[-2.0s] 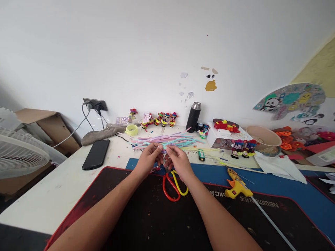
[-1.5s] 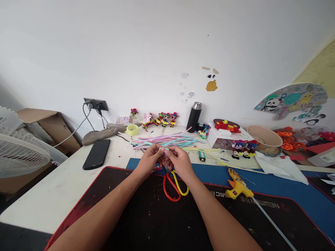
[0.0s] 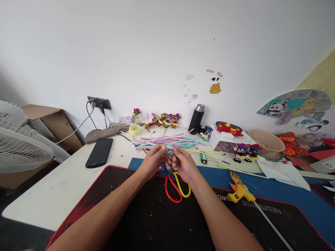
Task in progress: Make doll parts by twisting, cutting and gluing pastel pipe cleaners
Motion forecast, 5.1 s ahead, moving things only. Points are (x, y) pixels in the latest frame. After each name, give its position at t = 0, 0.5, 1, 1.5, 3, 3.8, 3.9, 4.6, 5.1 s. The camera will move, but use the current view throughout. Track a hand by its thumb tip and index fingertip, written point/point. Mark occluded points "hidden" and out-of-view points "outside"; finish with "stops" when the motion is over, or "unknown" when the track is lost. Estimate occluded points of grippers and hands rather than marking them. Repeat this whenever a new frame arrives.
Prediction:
small twisted pastel pipe cleaner piece: (170, 151) (170, 149) (167, 149) (163, 146) (160, 145) (159, 145) (159, 145) (159, 146) (157, 143)
scissors with red and yellow handles: (175, 183) (175, 183) (175, 183) (175, 183) (175, 183) (174, 184) (180, 183) (186, 180) (174, 177)
left hand: (168, 146)/(167, 152) (171, 151)/(169, 145) (171, 150)/(169, 150) (168, 147)/(164, 146) (163, 146)/(162, 142) (162, 146)/(161, 143) (161, 146)/(161, 143) (162, 146)/(161, 143) (158, 143)/(159, 140)
right hand: (173, 147)/(173, 154) (175, 146)/(173, 153) (170, 149)/(169, 154) (172, 147)/(167, 149) (177, 173)/(177, 169) (174, 185)/(174, 174) (175, 178)/(177, 172) (192, 169)/(180, 169) (177, 165)/(167, 166)

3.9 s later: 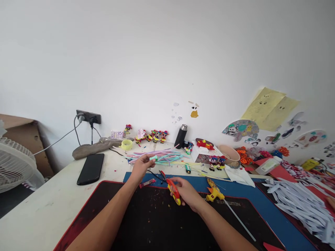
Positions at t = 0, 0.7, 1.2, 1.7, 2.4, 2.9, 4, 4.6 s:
scissors with red and yellow handles: (173, 189) (179, 183) (171, 181) (166, 177) (165, 178) (165, 180) (166, 184) (165, 184)
right hand: (168, 186)/(168, 182) (182, 175)/(172, 177) (172, 172)/(162, 175) (160, 169)/(160, 174) (158, 170)/(157, 173) (157, 175)/(158, 176) (161, 183)/(159, 181) (157, 175)/(158, 181)

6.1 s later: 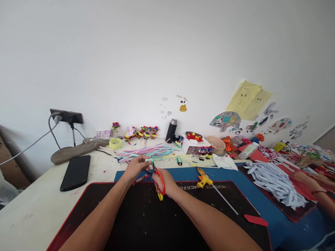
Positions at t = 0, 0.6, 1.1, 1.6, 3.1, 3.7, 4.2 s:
small twisted pastel pipe cleaner piece: (149, 161) (149, 163) (148, 157) stops
left hand: (154, 162)/(149, 160) (154, 163)/(148, 162) (150, 158)/(146, 158) (146, 153)/(143, 154) stops
right hand: (151, 176)/(154, 179) (148, 180)/(152, 182) (152, 172)/(150, 180) (154, 176)/(156, 180) (156, 180)/(159, 176) (158, 180)/(162, 176) (159, 187)/(163, 181)

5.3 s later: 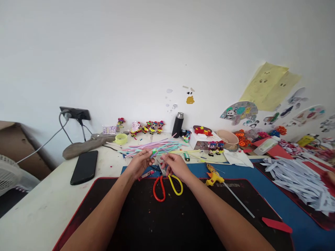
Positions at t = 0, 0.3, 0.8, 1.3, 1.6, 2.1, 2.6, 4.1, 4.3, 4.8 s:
left hand: (154, 152)/(152, 152) (154, 152)/(153, 152) (158, 154)/(156, 152) (159, 155)/(157, 153) (159, 156)/(158, 153) (161, 155)/(158, 153) (160, 157)/(157, 153) (157, 152)/(154, 154) stops
right hand: (161, 154)/(161, 161) (155, 149)/(155, 154) (158, 151)/(157, 154) (160, 151)/(159, 155) (160, 150)/(160, 156) (160, 150)/(159, 155) (160, 149)/(159, 156) (156, 155)/(157, 154) stops

